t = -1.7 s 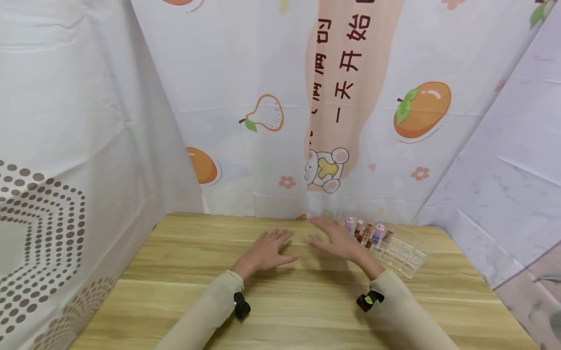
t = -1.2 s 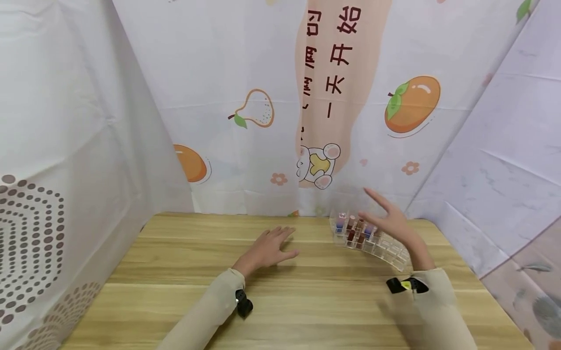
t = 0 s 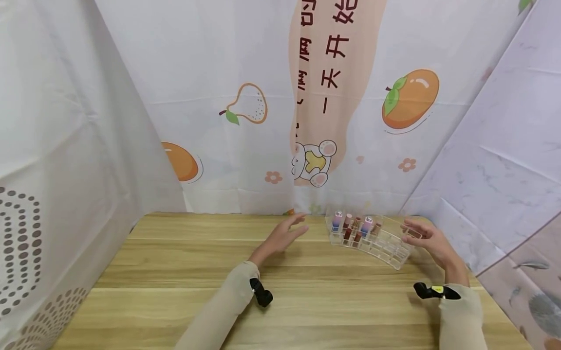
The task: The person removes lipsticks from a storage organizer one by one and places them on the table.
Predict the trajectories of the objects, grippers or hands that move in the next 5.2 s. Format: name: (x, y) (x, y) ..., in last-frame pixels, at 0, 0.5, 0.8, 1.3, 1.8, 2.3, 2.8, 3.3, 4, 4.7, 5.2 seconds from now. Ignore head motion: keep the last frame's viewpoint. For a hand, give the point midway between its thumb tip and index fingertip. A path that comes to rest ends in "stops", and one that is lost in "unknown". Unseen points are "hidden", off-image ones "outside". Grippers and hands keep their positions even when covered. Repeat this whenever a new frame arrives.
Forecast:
left hand: (306, 221) (312, 218) (321, 215) (334, 220) (347, 228) (351, 231) stops

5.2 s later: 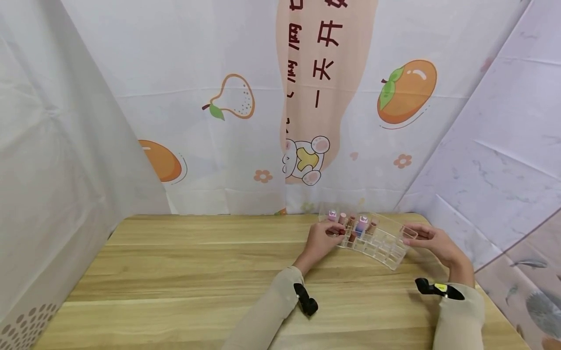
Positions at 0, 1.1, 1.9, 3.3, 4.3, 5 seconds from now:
dark red lipstick: (342, 232) (339, 230) (317, 216) (255, 209) (251, 215) (250, 218)
left hand: (344, 234) (342, 230) (318, 213) (254, 207) (250, 213) (250, 215)

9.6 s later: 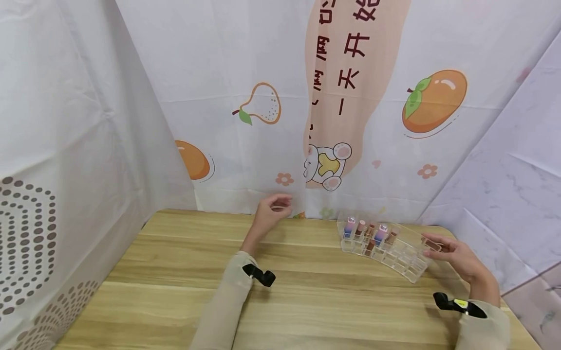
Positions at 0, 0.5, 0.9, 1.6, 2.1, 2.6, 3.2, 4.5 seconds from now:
left hand: (289, 204) (329, 218) (347, 225) (368, 235) (373, 243) stops

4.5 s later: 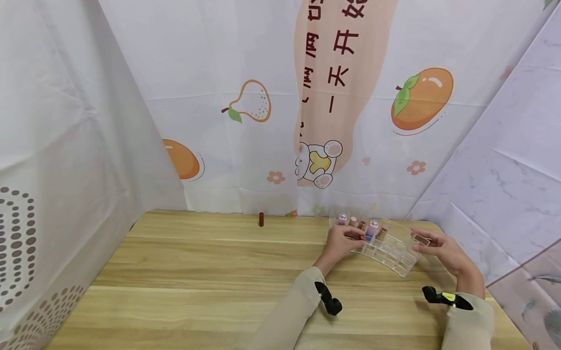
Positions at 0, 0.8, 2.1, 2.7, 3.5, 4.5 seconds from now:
reddish-brown lipstick: (362, 238) (355, 234) (320, 228) (299, 221) (275, 211) (257, 210)
left hand: (366, 241) (358, 233) (323, 225) (299, 217) (274, 206) (255, 207)

